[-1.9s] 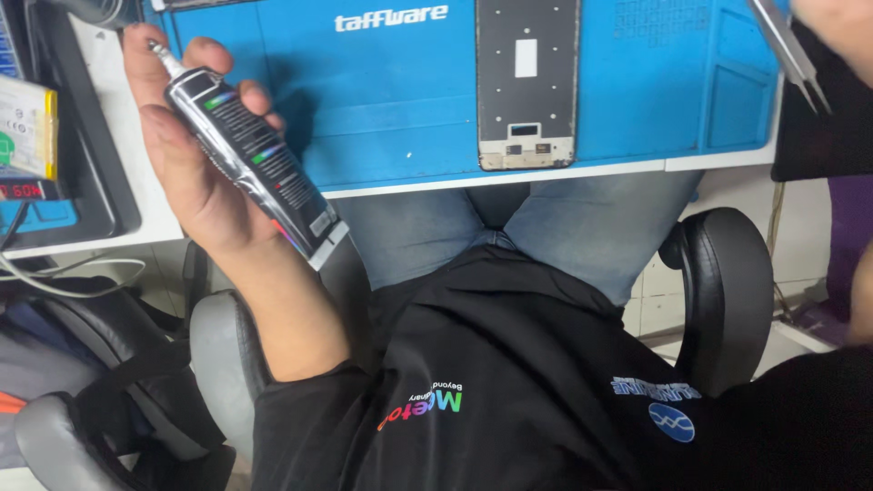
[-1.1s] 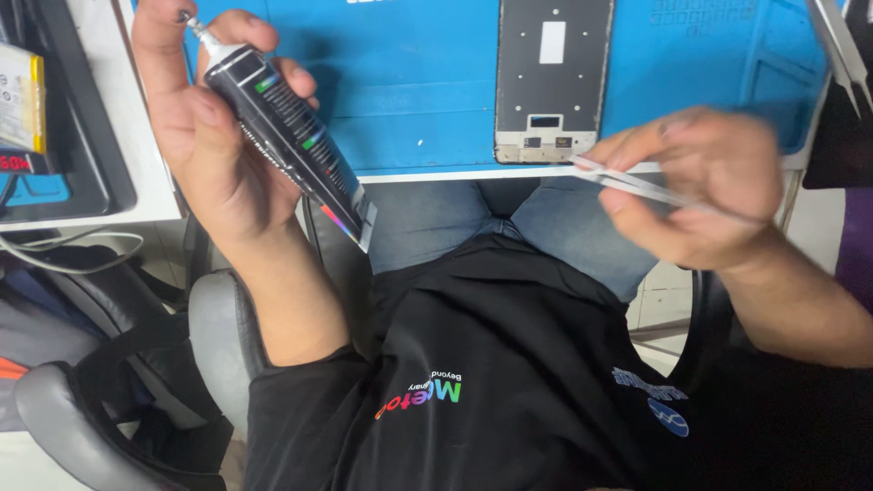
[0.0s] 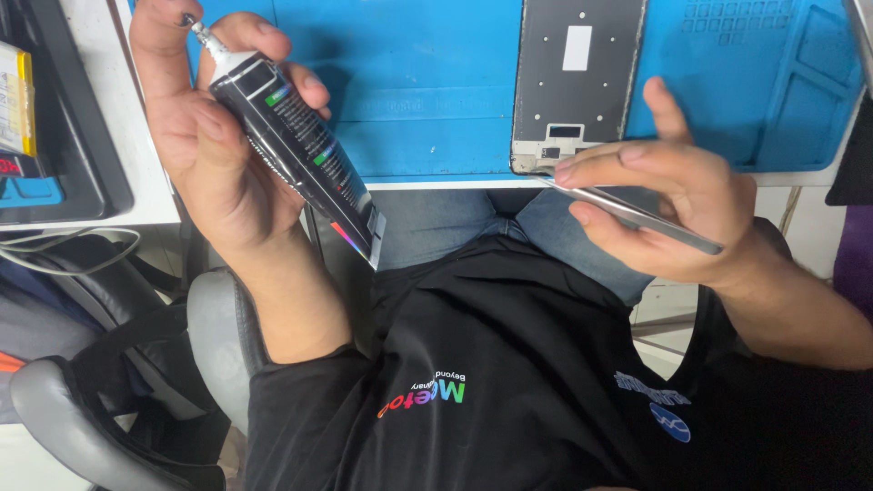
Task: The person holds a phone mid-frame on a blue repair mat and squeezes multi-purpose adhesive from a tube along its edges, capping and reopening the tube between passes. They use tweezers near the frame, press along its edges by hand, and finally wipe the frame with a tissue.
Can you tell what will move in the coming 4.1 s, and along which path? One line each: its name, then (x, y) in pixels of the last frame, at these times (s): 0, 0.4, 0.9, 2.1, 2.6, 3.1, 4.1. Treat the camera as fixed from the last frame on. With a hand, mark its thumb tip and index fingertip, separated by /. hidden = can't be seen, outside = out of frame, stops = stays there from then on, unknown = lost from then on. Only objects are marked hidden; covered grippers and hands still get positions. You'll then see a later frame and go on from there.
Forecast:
black adhesive tube: (293, 147) (294, 146) (290, 145) (502, 201) (508, 212) (479, 209) (366, 258)
curved-tip silver tweezers: (633, 214) (649, 202) (694, 190) (658, 146) (694, 132) (796, 116) hidden
left hand: (205, 125)/(186, 21) (206, 123)/(186, 19) (202, 123)/(187, 27) (516, 203)/(523, 163) (521, 209)/(539, 166) (534, 209)/(509, 167) (373, 226)/(348, 158)
right hand: (573, 204)/(618, 146) (587, 199)/(646, 116) (623, 189)/(682, 100) (592, 158)/(614, 83) (622, 160)/(638, 83) (693, 125)/(772, 3) unknown

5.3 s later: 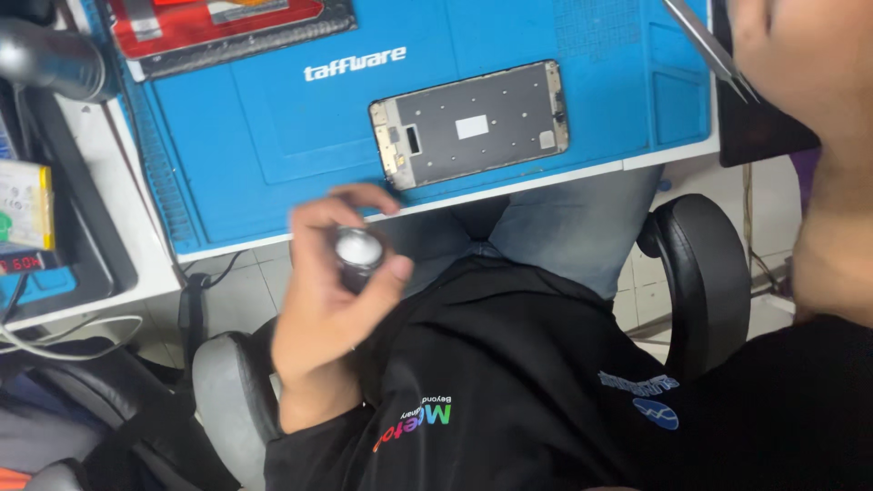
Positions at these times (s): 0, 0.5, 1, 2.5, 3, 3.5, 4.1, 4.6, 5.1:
black adhesive tube: (359, 256) (438, 279) (465, 261) (483, 254) hidden hidden (467, 217) (473, 261) (484, 229)
curved-tip silver tweezers: hidden hidden (670, 25) (512, 65) (503, 63) (525, 48) (588, 60) (565, 232) (618, 83)
left hand: (404, 267)/(358, 223) (481, 290)/(452, 247) (512, 263)/(475, 225) (526, 254)/(493, 223) (521, 230)/(503, 196) (511, 227)/(496, 186) (508, 216)/(474, 185) (504, 239)/(466, 197) (508, 219)/(495, 187)

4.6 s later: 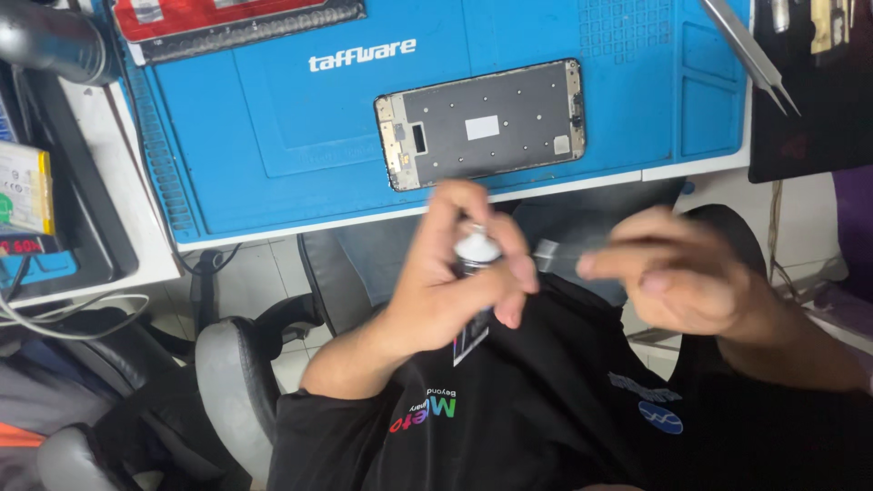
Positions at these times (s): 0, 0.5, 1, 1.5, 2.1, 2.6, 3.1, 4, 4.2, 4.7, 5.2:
black adhesive tube: (475, 284) (489, 249) hidden hidden hidden (479, 282) (504, 308) (517, 108) (508, 116) stops
curved-tip silver tweezers: (573, 259) (642, 106) (624, 91) (627, 90) (607, 102) (573, 272) hidden hidden hidden hidden hidden
left hand: (508, 264)/(472, 218) (515, 240)/(503, 208) (518, 238)/(511, 200) (519, 238)/(510, 200) (521, 241)/(511, 202) (534, 279)/(499, 235) (526, 308)/(509, 252) (401, 221)/(360, 115) (406, 222)/(377, 120) (414, 226)/(380, 121) (418, 225)/(380, 120)
right hand: (617, 262)/(652, 261) (642, 114)/(661, 63) (637, 105)/(633, 49) (638, 100)/(634, 47) (636, 133)/(626, 89) (627, 267)/(627, 269) (693, 120)/(693, 77) (466, 165)/(446, 68) (463, 173)/(443, 84) (466, 175)/(449, 96) (462, 171)/(449, 97)

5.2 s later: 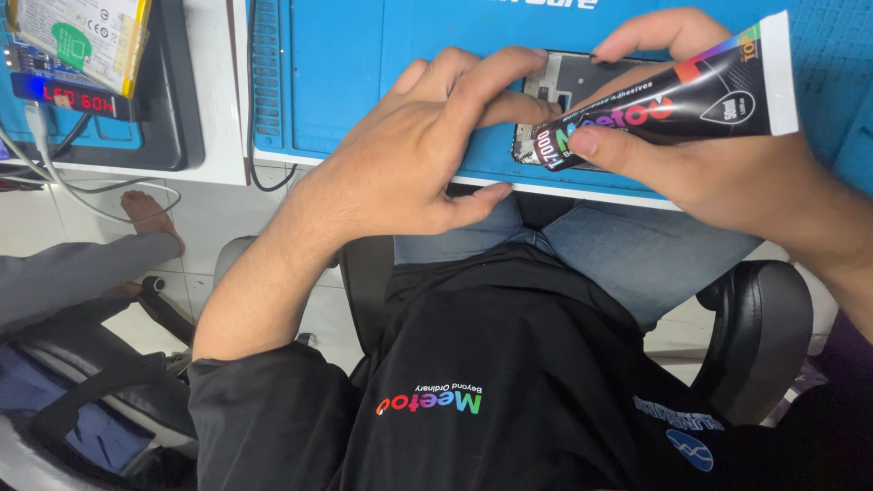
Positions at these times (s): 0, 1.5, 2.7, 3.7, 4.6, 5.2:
black adhesive tube: (664, 102) (692, 106) (743, 107) (789, 120) (820, 135) (837, 143)
left hand: (498, 195)/(525, 63) (490, 199)/(524, 67) (485, 196)/(531, 62) (482, 194)/(518, 66) (483, 195)/(504, 76) (483, 197)/(503, 79)
right hand: (580, 150)/(602, 61) (597, 151)/(613, 62) (644, 147)/(663, 71) (677, 163)/(687, 137) (706, 171)/(733, 100) (719, 176)/(751, 96)

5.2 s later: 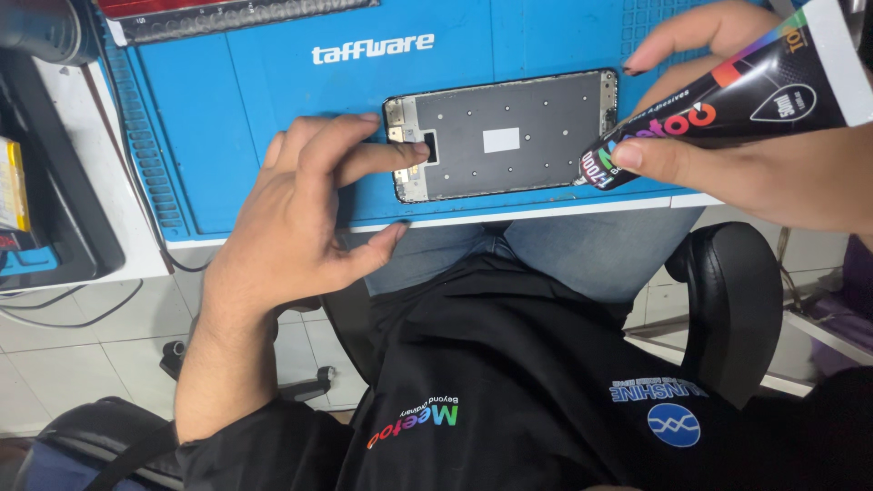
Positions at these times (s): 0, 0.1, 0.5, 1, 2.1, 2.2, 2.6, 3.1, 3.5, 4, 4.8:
black adhesive tube: (726, 104) (728, 105) (739, 112) (735, 120) (738, 124) (740, 124) (749, 122) (759, 118) (766, 119) (772, 118) (776, 114)
right hand: (625, 158)/(635, 73) (627, 160)/(640, 72) (637, 165)/(656, 69) (633, 171)/(651, 80) (633, 173)/(654, 82) (635, 174)/(657, 85) (648, 175)/(674, 85) (654, 175)/(668, 133) (659, 174)/(672, 138) (666, 174)/(682, 141) (672, 169)/(686, 136)

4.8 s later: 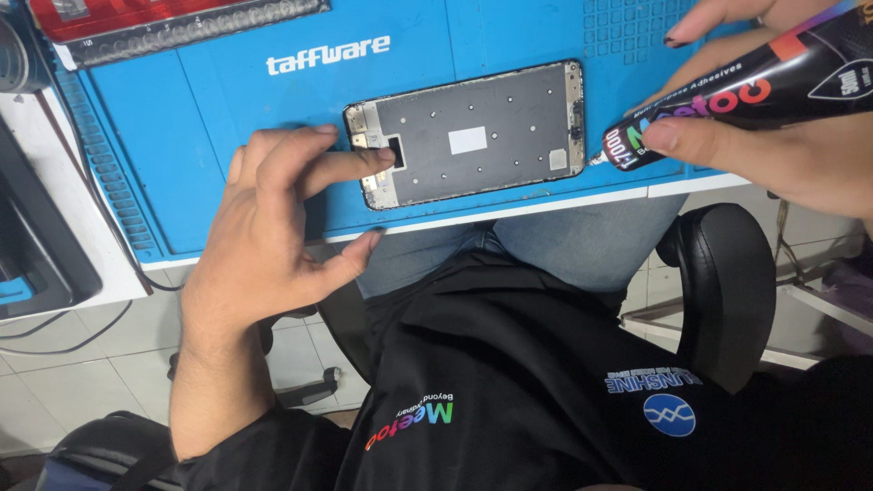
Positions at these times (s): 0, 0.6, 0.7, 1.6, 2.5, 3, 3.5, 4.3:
black adhesive tube: (754, 85) (757, 79) (757, 78) (755, 61) (803, 88) hidden hidden hidden
left hand: (375, 234)/(326, 132) (374, 236)/(326, 134) (374, 235)/(326, 133) (373, 235)/(322, 134) (375, 228)/(327, 129) (377, 227)/(327, 124) (377, 228)/(328, 126) (385, 230)/(339, 117)
right hand: (651, 150)/(665, 115) (652, 142)/(671, 111) (649, 142)/(666, 110) (651, 130)/(663, 115) (673, 137)/(694, 66) (594, 208)/(589, 131) (598, 199)/(588, 141) (468, 232)/(440, 183)

